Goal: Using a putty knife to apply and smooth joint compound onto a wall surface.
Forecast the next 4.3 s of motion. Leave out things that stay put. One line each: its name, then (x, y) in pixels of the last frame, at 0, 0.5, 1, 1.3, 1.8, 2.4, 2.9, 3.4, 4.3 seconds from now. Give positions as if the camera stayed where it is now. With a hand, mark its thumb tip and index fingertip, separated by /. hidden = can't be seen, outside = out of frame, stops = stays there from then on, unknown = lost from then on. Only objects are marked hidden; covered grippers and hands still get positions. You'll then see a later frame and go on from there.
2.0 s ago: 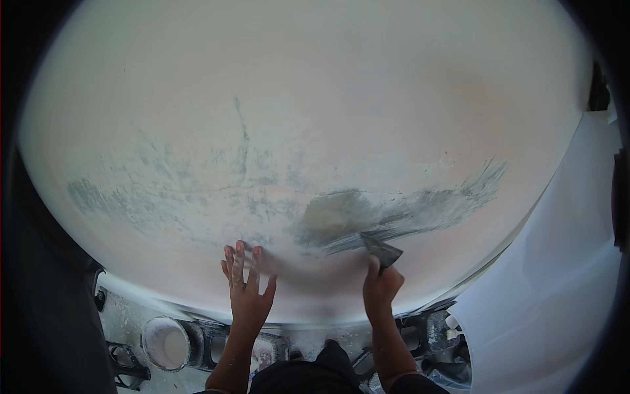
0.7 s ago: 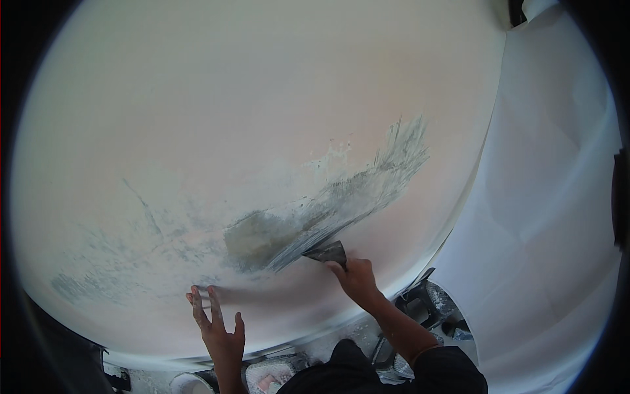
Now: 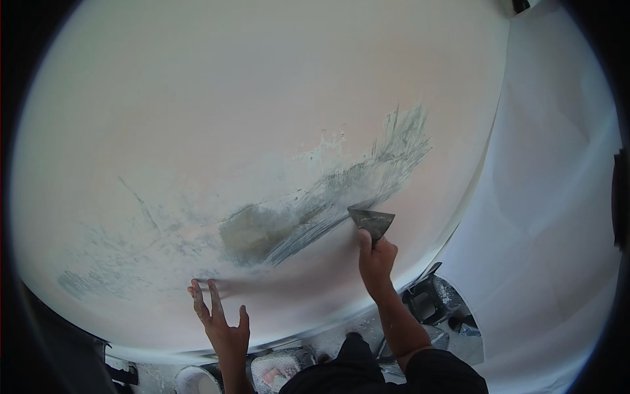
metal putty knife: (373, 223) (367, 227) (394, 261) (418, 219) (409, 212) (413, 211) (410, 208) (413, 209) (388, 219)
left hand: (239, 312)/(210, 281) (240, 312)/(211, 282) (237, 312)/(212, 283) (241, 311)/(211, 284) (242, 304)/(211, 282) (256, 293)/(209, 283) stops
right hand: (349, 238)/(351, 247) (342, 244)/(350, 256) (387, 271)/(387, 286) (414, 228)/(407, 248) (403, 216)/(397, 231) (402, 215)/(397, 230) (402, 215)/(398, 228) (408, 216)/(406, 221) (388, 217)/(392, 219)

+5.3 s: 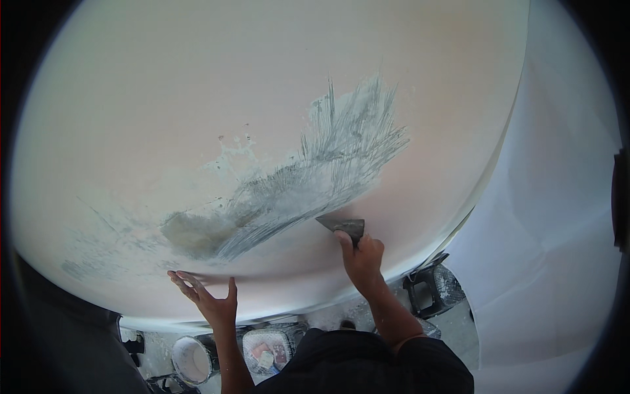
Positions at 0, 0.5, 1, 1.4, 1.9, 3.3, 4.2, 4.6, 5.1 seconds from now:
metal putty knife: (345, 228) (327, 237) (343, 227) (322, 234) (299, 246) (329, 230) (307, 241) (297, 249) (281, 255)
left hand: (228, 280)/(178, 271) (226, 282)/(178, 272) (225, 284)/(178, 272) (223, 290)/(179, 273) (221, 294)/(181, 273) (213, 286)/(179, 273) (215, 293)/(184, 275) (215, 298)/(186, 278) unknown
right hand: (347, 227)/(352, 227) (326, 239)/(335, 245) (325, 236)/(332, 241) (322, 235)/(333, 248) (297, 251)/(311, 250) (308, 241)/(320, 240) (298, 250)/(310, 251) (296, 253)/(309, 253) (280, 261)/(292, 261)

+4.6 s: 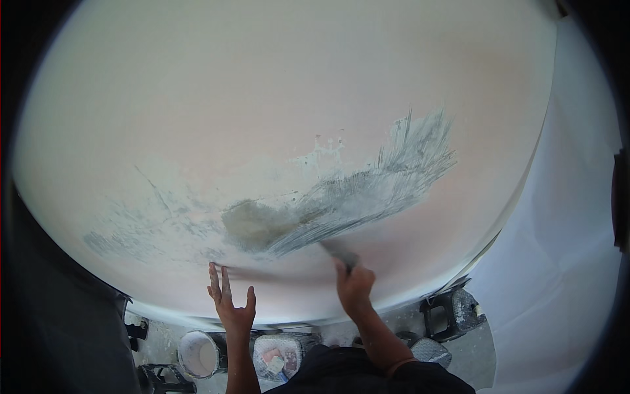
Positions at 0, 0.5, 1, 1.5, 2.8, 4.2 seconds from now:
metal putty knife: (342, 254) (324, 259) (354, 251) (324, 258) (306, 268) (345, 253)
right hand: (341, 257)/(351, 260) (323, 264)/(333, 265) (327, 262)/(338, 267) (319, 262)/(331, 267) (312, 270)/(323, 274) (348, 256)/(359, 261)

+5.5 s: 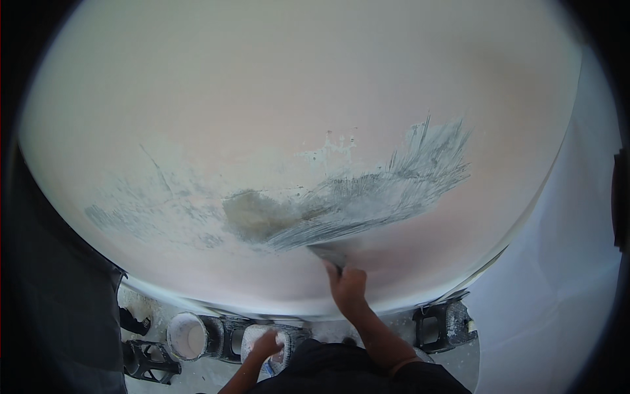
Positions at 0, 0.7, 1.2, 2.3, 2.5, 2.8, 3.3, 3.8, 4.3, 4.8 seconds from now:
metal putty knife: (331, 256) (356, 251) (357, 251) (319, 261) (345, 253) (368, 253) (381, 249) (371, 251) (357, 252) (357, 254)
left hand: (282, 347)/(279, 337) (282, 292)/(281, 280) (288, 262)/(267, 236) unknown
right hand: (333, 261)/(344, 268) (336, 258)/(345, 262) (340, 259)/(350, 262) (324, 266)/(333, 269) (327, 263)/(336, 268) (348, 258)/(358, 265) (359, 255)/(366, 261) (350, 257)/(358, 258) (340, 260)/(347, 262) (345, 259)/(354, 263)

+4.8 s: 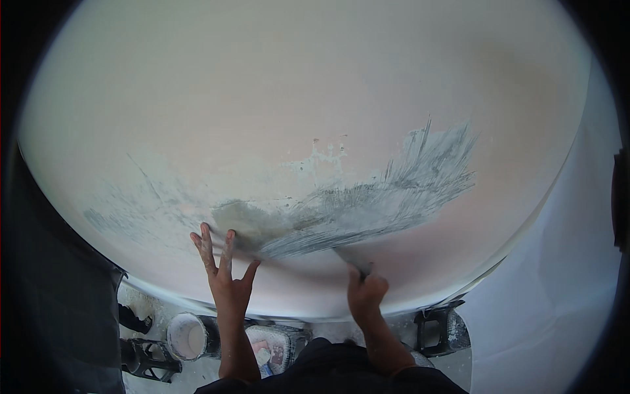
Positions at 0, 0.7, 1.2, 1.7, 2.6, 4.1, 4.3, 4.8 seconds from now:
metal putty knife: (355, 261) (322, 265) (371, 261) (441, 239) (388, 281) (422, 274) (431, 204) (358, 220)
right hand: (343, 267)/(352, 270) (326, 272)/(333, 274) (343, 269)/(353, 270) (417, 243)/(416, 250) (378, 289)/(383, 294) (418, 284)/(416, 291) (394, 220)/(400, 231) (350, 227)/(366, 233)

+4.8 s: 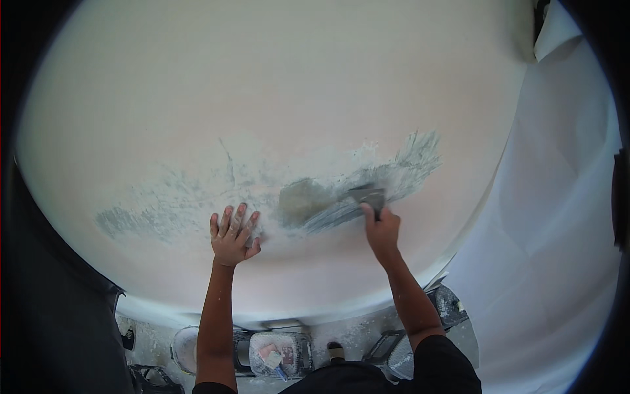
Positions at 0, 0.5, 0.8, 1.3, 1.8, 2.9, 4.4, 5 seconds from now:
metal putty knife: (370, 200) (424, 195) (413, 188) (398, 185) (361, 189) (392, 197) (346, 204) (342, 202)
left hand: (256, 235)/(257, 213) (254, 247)/(253, 225) (250, 246)/(249, 224) (257, 241)/(261, 220) (255, 238)/(262, 216) (244, 241)/(249, 222) (237, 240)/(248, 225) (237, 240)/(246, 226)
right hand: (367, 204)/(375, 210) (409, 200)/(404, 215) (394, 193)/(394, 203) (376, 193)/(379, 211) (361, 196)/(363, 204) (375, 199)/(377, 204) (346, 209)/(343, 222) (343, 206)/(339, 227)

